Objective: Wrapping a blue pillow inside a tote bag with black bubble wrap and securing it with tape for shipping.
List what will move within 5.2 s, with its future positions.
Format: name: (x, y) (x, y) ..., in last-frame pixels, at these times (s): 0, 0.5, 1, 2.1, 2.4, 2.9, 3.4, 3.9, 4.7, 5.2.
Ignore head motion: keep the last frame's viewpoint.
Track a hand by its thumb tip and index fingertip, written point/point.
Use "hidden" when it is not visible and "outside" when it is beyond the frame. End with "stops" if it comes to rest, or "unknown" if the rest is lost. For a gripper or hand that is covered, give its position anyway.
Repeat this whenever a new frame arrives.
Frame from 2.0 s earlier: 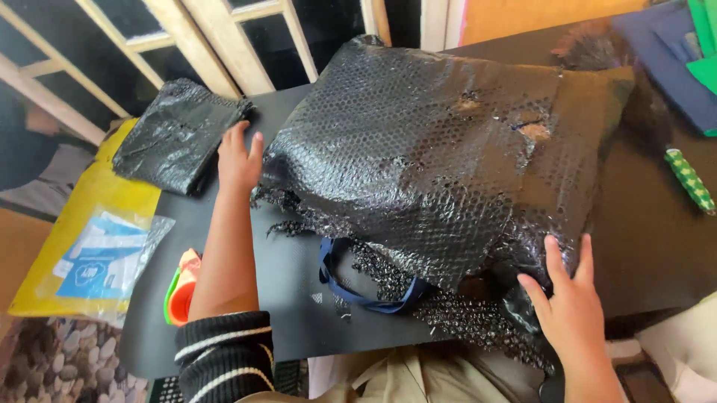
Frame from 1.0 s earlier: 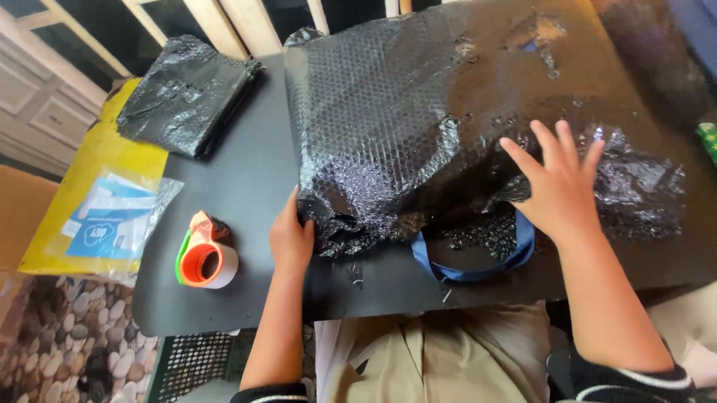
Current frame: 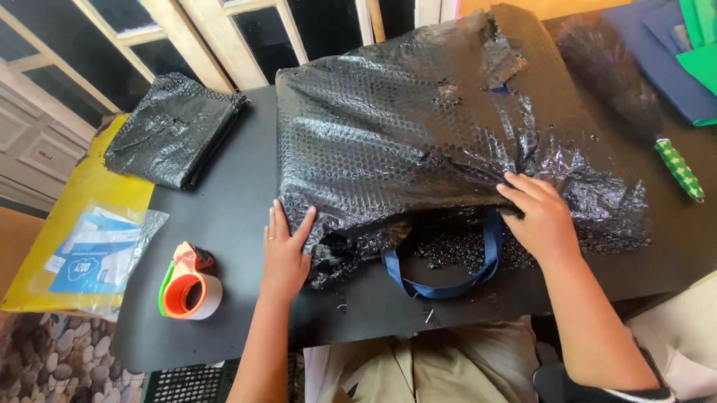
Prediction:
blue tote bag with pillow: (443, 288) (500, 250) stops
orange tape dispenser: (190, 289) (190, 289) (190, 289) (432, 280) (463, 284) (464, 283) (460, 276) (462, 277) (465, 289) (483, 306)
strip of clear tape: hidden hidden hidden hidden hidden hidden hidden hidden (513, 321) (554, 341)
left hand: (300, 253)/(314, 211) (282, 272)/(291, 239) (225, 315)/(148, 303) (431, 321)/(415, 252) (457, 328)/(437, 253) (460, 332)/(435, 252) (455, 322)/(427, 265) (466, 321)/(437, 307) (465, 347)/(430, 312) (472, 355)/(452, 316)
right hand: (504, 210)/(498, 190) (580, 244)/(590, 221) (561, 257)/(558, 247) (533, 281)/(533, 258) (504, 292)/(516, 261) (486, 278)/(500, 268) (493, 268)/(502, 270) (502, 276)/(512, 277) (540, 329)/(572, 337) (618, 353)/(649, 358)

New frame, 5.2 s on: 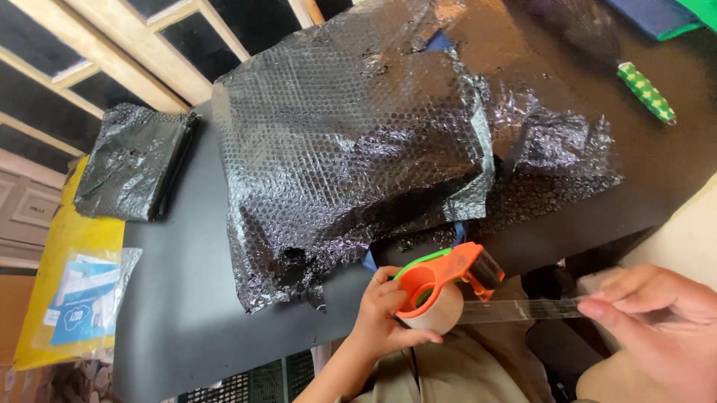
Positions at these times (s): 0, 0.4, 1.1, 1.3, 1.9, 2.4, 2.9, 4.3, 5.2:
black bubble wrap around the parcel: (375, 140) (375, 140) (375, 140) (375, 140) (375, 140) (375, 140) (392, 129) (408, 121) (393, 123)
orange tape dispenser: (439, 291) (421, 291) (421, 312) (396, 317) (161, 301) (188, 287) stops
strip of clear tape: (524, 310) (550, 260) (469, 292) (448, 302) (528, 205) outside outside (440, 38) (448, 0)
left hand: (439, 342)/(420, 303) (409, 318)/(385, 309) (386, 354)/(382, 344) (358, 366)/(359, 354) (185, 304)/(180, 322) (290, 186)/(272, 155) (438, 116)/(429, 77) outside (417, 79)/(430, 68)
right hand: (590, 311)/(618, 313) (586, 258)/(611, 250) (463, 254)/(487, 259) (449, 269)/(477, 272) (547, 227)/(561, 220) (475, 66)/outside outside (445, 93)/(464, 23) (468, 40)/outside

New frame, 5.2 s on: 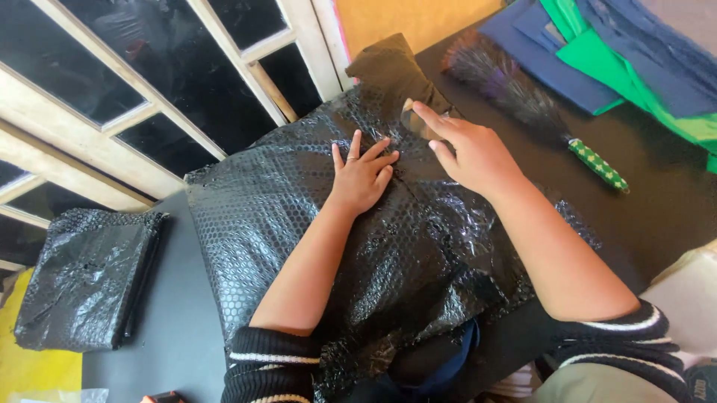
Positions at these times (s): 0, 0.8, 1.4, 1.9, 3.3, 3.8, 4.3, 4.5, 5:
black bubble wrap around the parcel: (375, 218) (365, 209) (364, 210) (363, 207) (371, 209) (371, 209) (379, 218) (372, 212) (371, 215)
blue tote bag with pillow: (450, 369) (450, 369) (450, 369) (450, 369) (450, 369) (450, 369) (450, 369) (450, 369) (416, 377)
strip of clear tape: (417, 120) (369, 127) (371, 125) (371, 133) stops
left hand: (389, 169)/(398, 155) (383, 174)/(392, 155) (382, 174)/(390, 158) (382, 173)/(389, 156) (391, 165)/(357, 137) (341, 130)/(343, 104) (346, 355)/(348, 329) (334, 339)/(329, 317) (328, 328)/(331, 327)
right hand: (436, 144)/(415, 103) (405, 145)/(367, 144) (400, 139)/(367, 141) (397, 133)/(386, 123) (365, 156)/(369, 129) (525, 95)/(484, 91) (440, 258)/(429, 248) (438, 261)/(432, 257) (448, 389)/(423, 331)

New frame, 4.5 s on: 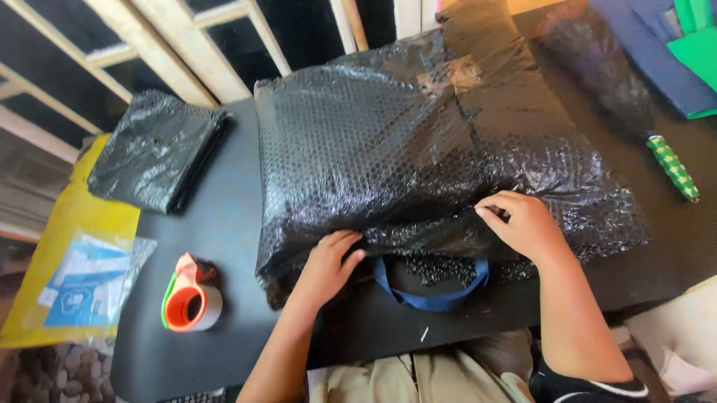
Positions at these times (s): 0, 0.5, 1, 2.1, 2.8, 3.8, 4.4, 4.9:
blue tote bag with pillow: (432, 301) (429, 304) (411, 235) hidden hidden hidden hidden hidden
left hand: (363, 252)/(362, 234) (360, 241)/(362, 242) (325, 214)/(336, 227) (375, 255)/(388, 251) (477, 258)/(492, 211) (418, 267)/(408, 243) (404, 262)/(395, 233) (379, 284)/(374, 268)
right hand: (482, 210)/(476, 207) (457, 319)/(448, 266) (437, 250)/(432, 230) (599, 177)/(545, 178) (550, 219)/(546, 205) (487, 234)/(490, 212) unknown

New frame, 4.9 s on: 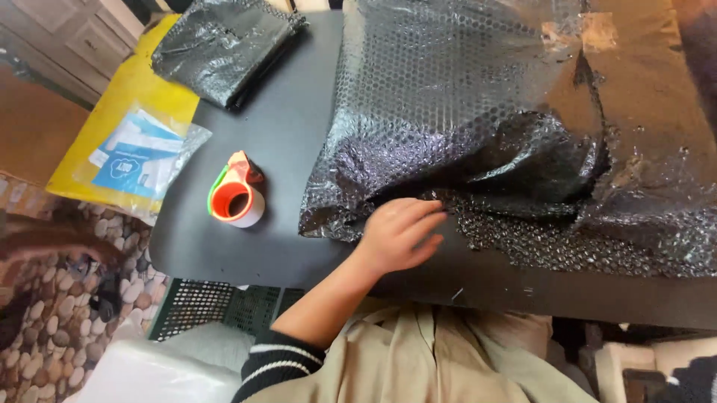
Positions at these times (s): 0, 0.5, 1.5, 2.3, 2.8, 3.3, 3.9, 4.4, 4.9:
orange tape dispenser: (236, 195) (233, 195) (434, 234) (441, 231) stops
left hand: (439, 231)/(440, 213) (253, 208)/(217, 192) (434, 274)/(417, 202) (439, 272)/(418, 200) (440, 271)/(417, 200) (442, 269)/(427, 218) (437, 268)/(423, 254) stops

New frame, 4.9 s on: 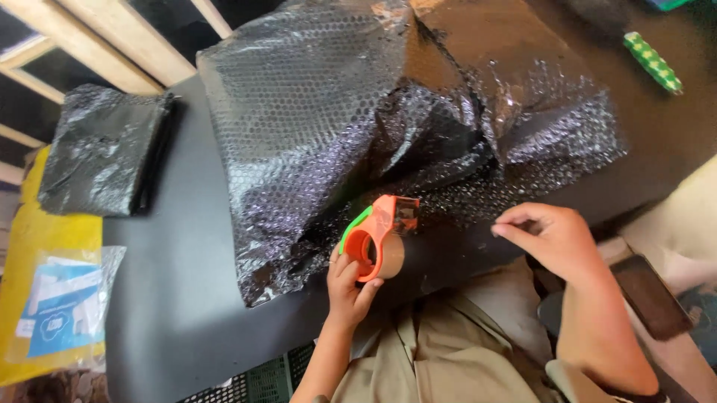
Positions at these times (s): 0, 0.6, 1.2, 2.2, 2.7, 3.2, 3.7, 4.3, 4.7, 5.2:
orange tape dispenser: (379, 241) (380, 240) (379, 239) (378, 241) (378, 242) (380, 247) (390, 265) (398, 283) (402, 293) (391, 314)
strip of clear tape: hidden hidden hidden hidden hidden hidden (419, 279) (469, 270) (452, 259) (459, 258)
left hand: (379, 280)/(370, 272) (383, 278)/(369, 275) (381, 277)/(367, 276) (382, 280)/(370, 272) (382, 282)/(372, 270) (393, 285)/(373, 270) (402, 316)/(368, 292) (389, 319)/(365, 308) (380, 324)/(365, 311) (359, 325)/(358, 302)
right hand: (497, 227)/(498, 224) (590, 230)/(588, 236) (585, 226)/(586, 231) (583, 227)/(575, 234) (466, 234)/(482, 200) (416, 227)/(420, 231) (425, 273)/(439, 276) (498, 250)/(521, 253) (450, 235)/(467, 237) (464, 247)/(480, 256)

